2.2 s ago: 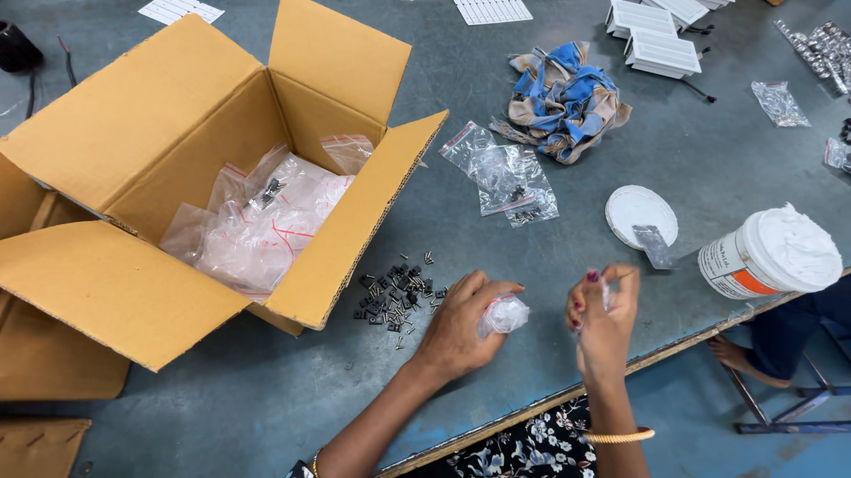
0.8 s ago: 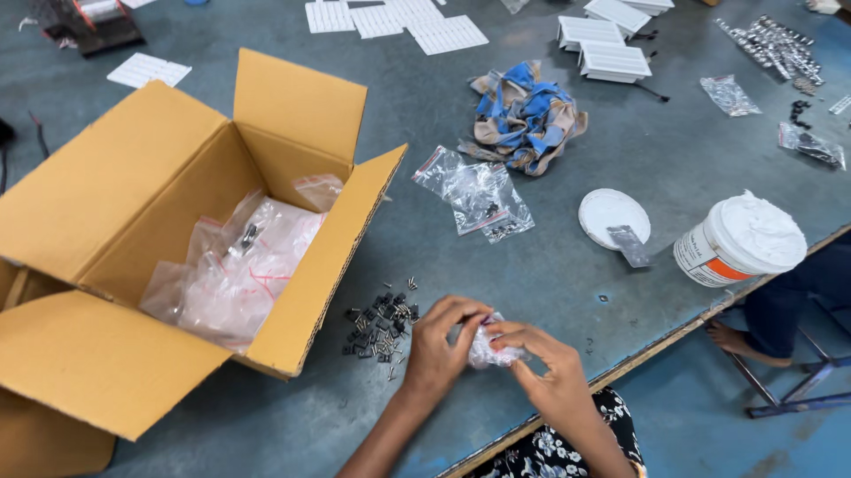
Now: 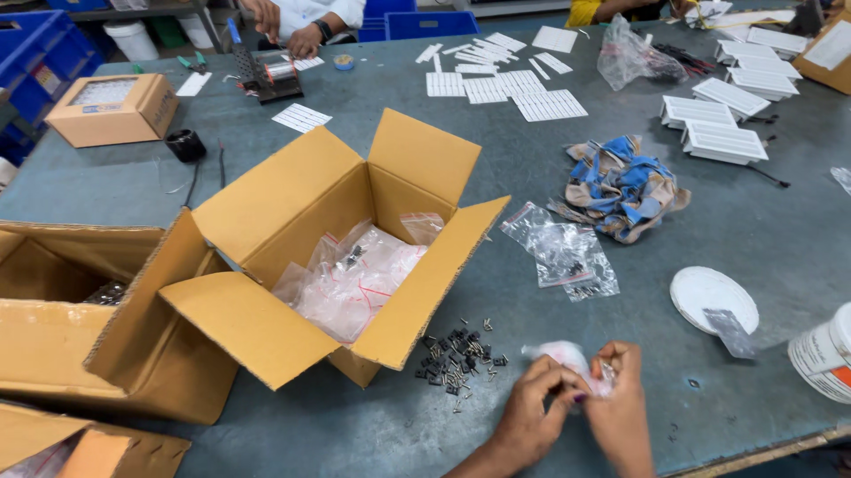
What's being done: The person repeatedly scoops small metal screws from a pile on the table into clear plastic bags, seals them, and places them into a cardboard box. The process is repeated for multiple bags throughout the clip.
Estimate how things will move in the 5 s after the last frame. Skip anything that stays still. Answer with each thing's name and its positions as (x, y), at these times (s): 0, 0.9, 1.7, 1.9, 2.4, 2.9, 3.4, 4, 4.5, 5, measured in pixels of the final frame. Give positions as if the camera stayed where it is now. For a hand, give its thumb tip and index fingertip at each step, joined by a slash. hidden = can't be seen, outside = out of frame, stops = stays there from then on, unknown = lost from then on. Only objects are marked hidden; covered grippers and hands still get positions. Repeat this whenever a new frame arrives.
bunch of crumpled clear plastic bags: (569, 366) (573, 379) (579, 376) (577, 378) (597, 433) (545, 411) (528, 411) (559, 441) (567, 438) (576, 436)
clear zip bag of screws: (562, 255) (562, 255) (562, 255) (562, 255) (562, 255) (558, 254) (596, 274) (566, 359) (568, 369) (574, 381)
left hand: (572, 392)/(578, 386) (557, 372)/(559, 367) (587, 431)/(588, 426) (578, 407)/(579, 406) (603, 473)/(614, 401) (540, 381)/(541, 391) (533, 367)/(538, 350) (591, 404)/(593, 382) (592, 394)/(596, 383) (605, 403)/(603, 400)
right hand: (578, 379)/(598, 353) (588, 399)/(586, 373) (579, 397)/(603, 403) (592, 410)/(597, 385) (598, 434)/(600, 423) (563, 278)/(555, 259) (631, 271)/(623, 269) (599, 395)/(604, 391) (605, 401)/(603, 384) (610, 406)/(614, 391)

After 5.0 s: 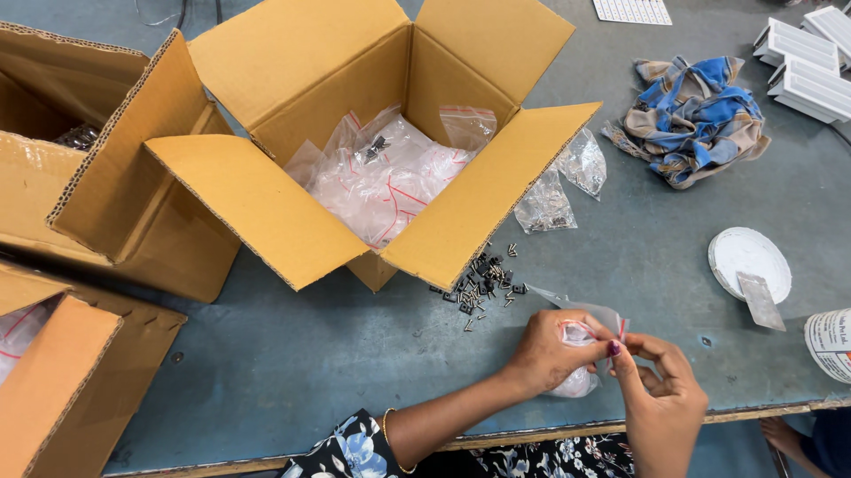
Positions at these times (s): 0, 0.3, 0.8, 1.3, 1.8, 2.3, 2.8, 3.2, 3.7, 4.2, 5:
bunch of crumpled clear plastic bags: (576, 369) (575, 376) (568, 379) (570, 384) (581, 358) (579, 365) (575, 356) (560, 380) (554, 383) (549, 386) (543, 382)
clear zip bag of screws: (592, 321) (602, 324) (602, 324) (610, 328) (601, 332) (601, 330) (600, 336) (602, 354) (611, 359) (603, 373) (592, 358)
left hand: (615, 346)/(611, 342) (616, 356)/(615, 352) (610, 354)/(613, 347) (611, 352)/(611, 350) (603, 367)/(594, 355) (608, 379)/(592, 368) (607, 366)/(595, 362) (606, 362)/(598, 367) (599, 361)/(593, 364) (599, 361)/(594, 363) (586, 357)/(582, 349)
right hand: (620, 349)/(627, 336) (635, 355)/(628, 350) (621, 359)/(623, 344) (630, 355)/(622, 349) (615, 358)/(598, 359) (623, 363)/(610, 362) (609, 368)/(605, 367) (615, 373)/(599, 376) (628, 378)/(610, 376) (612, 378)/(594, 380) (606, 366)/(603, 365)

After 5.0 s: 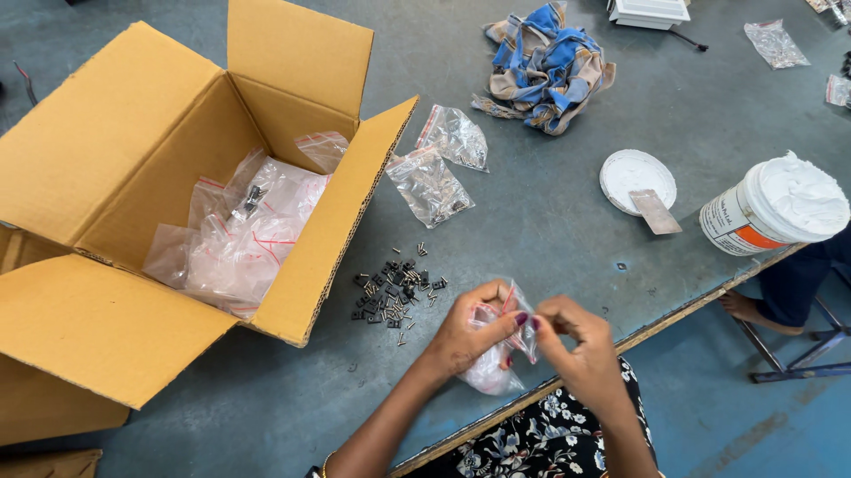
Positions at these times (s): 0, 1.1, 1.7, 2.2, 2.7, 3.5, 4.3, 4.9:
bunch of crumpled clear plastic bags: (488, 361) (331, 322) (344, 326) (347, 323) (352, 326) (358, 331) (366, 307) (382, 325)
clear zip bag of screws: (520, 323) (416, 267) (403, 259) (406, 264) (420, 261) (426, 253) (349, 245) hidden
clear zip bag of screws: (429, 187) (429, 187) (429, 187) (429, 187) (429, 187) (429, 187) (429, 187) (466, 206)
left hand: (518, 322)/(513, 316) (366, 279)/(366, 258) (383, 275)/(370, 249) (384, 267)/(366, 235) (393, 279)/(386, 260) (401, 287)/(400, 289) (366, 254)/(369, 240) (392, 257)/(392, 255)
right hand: (540, 323)/(538, 322) (458, 256)/(445, 267) (431, 251)/(429, 247) (427, 264)/(431, 248) (445, 247)/(446, 240) (462, 241)/(461, 235) (420, 236)/(415, 217) (502, 217)/(493, 214)

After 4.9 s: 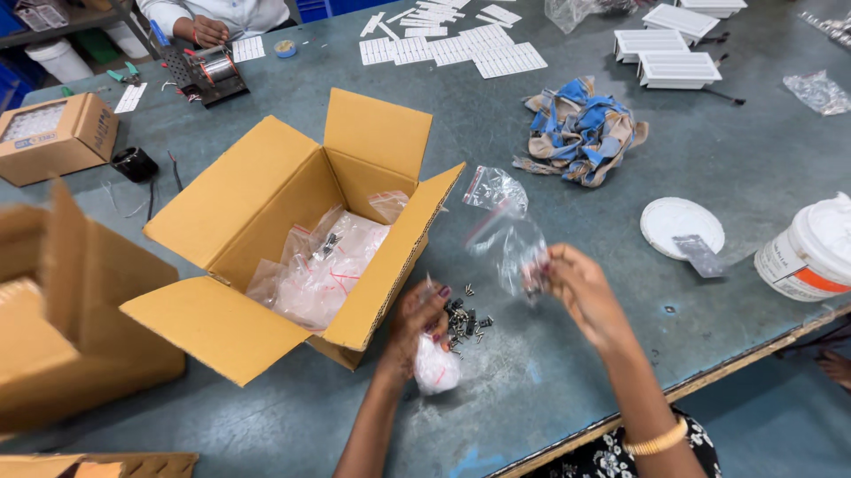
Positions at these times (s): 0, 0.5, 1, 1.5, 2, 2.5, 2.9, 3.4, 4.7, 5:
bunch of crumpled clear plastic bags: (435, 361) (461, 381) (485, 409) (492, 401) (470, 377) (425, 369) (409, 364) (413, 367) (442, 346) (454, 353)
clear zip bag of screws: (511, 251) (531, 336) (542, 338) (524, 348) (515, 354) (487, 325) (497, 308) (480, 300) hidden hidden
clear zip bag of screws: (495, 189) (495, 189) (495, 189) (495, 189) (495, 189) (495, 189) (495, 189) (495, 189) (494, 200) (522, 262)
left hand: (444, 298)/(444, 296) (491, 328)/(495, 329) (528, 367)/(517, 368) (506, 340)/(503, 352) (488, 341)/(481, 340) (453, 313)/(455, 308) (438, 301)/(434, 297) (445, 306)/(440, 302) (447, 304)/(446, 272) (476, 301)/(475, 280)
right hand: (545, 262)/(537, 259) (568, 340)/(557, 345) (536, 358)/(536, 362) (545, 357)/(550, 371) (556, 379)/(567, 389) (537, 322)/(516, 322) (541, 294)/(531, 295) (502, 291)/(505, 286) (501, 216)/(506, 211) (555, 273)/(546, 277)

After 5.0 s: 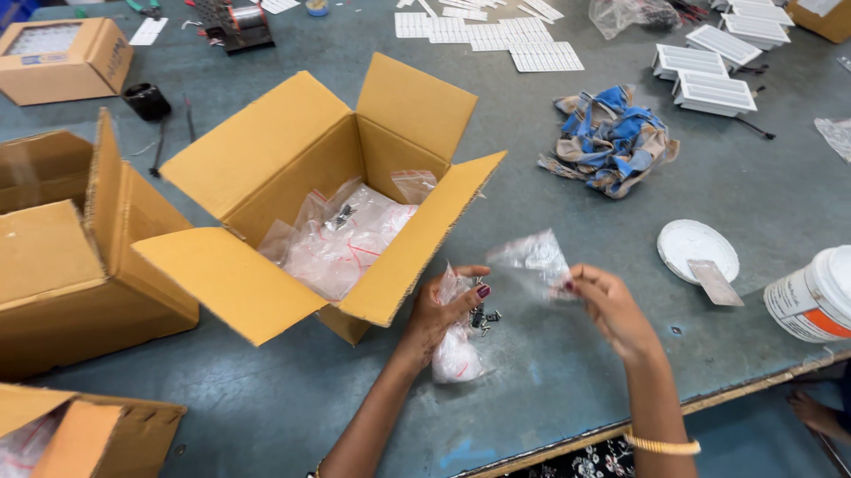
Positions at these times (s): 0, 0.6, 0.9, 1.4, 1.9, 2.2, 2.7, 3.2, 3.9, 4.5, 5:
bunch of crumpled clear plastic bags: (456, 344) (454, 385) (467, 400) (488, 403) (490, 407) (491, 403) (488, 405) (490, 399) (471, 376) (467, 384) (475, 375)
clear zip bag of screws: (533, 263) (548, 347) (530, 364) (531, 355) (536, 353) (537, 352) (522, 364) (518, 361) (567, 359) (526, 361) (519, 360)
left hand: (486, 295)/(487, 273) (505, 349)/(505, 352) (517, 377)/(511, 369) (533, 367)/(533, 364) (534, 366)/(532, 371) (529, 358)/(533, 361) (533, 364)/(533, 375) (523, 360)/(525, 367) (502, 333)/(504, 335) (506, 350)/(505, 354) (502, 353)/(513, 350)
right hand: (567, 279)/(556, 281) (584, 358)/(573, 361) (579, 373)/(575, 364) (545, 365)/(542, 369) (550, 359)/(542, 370) (555, 357)/(544, 368) (541, 373)/(549, 382) (542, 367)/(535, 380) (584, 358)/(587, 380) (557, 363)/(563, 382) (544, 357)/(558, 361)

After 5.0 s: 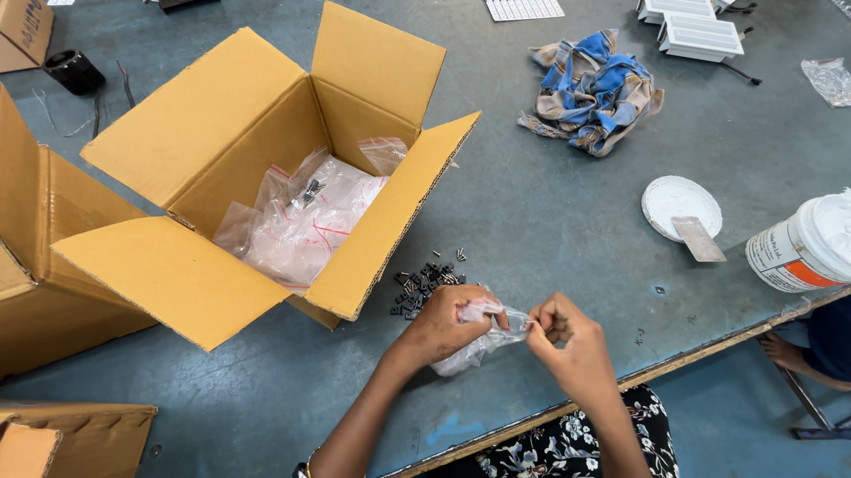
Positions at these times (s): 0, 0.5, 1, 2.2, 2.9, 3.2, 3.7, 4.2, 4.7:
bunch of crumpled clear plastic bags: (460, 348) (460, 343) (418, 336) (413, 334) (416, 338) (416, 340) (418, 339) stops
clear zip bag of screws: (504, 329) (501, 311) (500, 296) (493, 251) (499, 252) (502, 253) (504, 263) (509, 264) (501, 261)
left hand: (486, 324)/(497, 320) (481, 308)/(498, 296) (450, 291)/(464, 284) (439, 284)/(439, 283) (441, 287)/(445, 281) (451, 287)/(451, 280) (457, 289)/(455, 276) (462, 290)/(458, 286) (462, 284)/(462, 284)
right hand: (529, 325)/(542, 327) (529, 298)/(496, 296) (542, 290)/(530, 295) (533, 247)/(537, 242) (539, 242)/(543, 236) (540, 249)/(537, 248) (546, 257)/(543, 252) (549, 257)/(544, 253) (510, 289)/(513, 274)

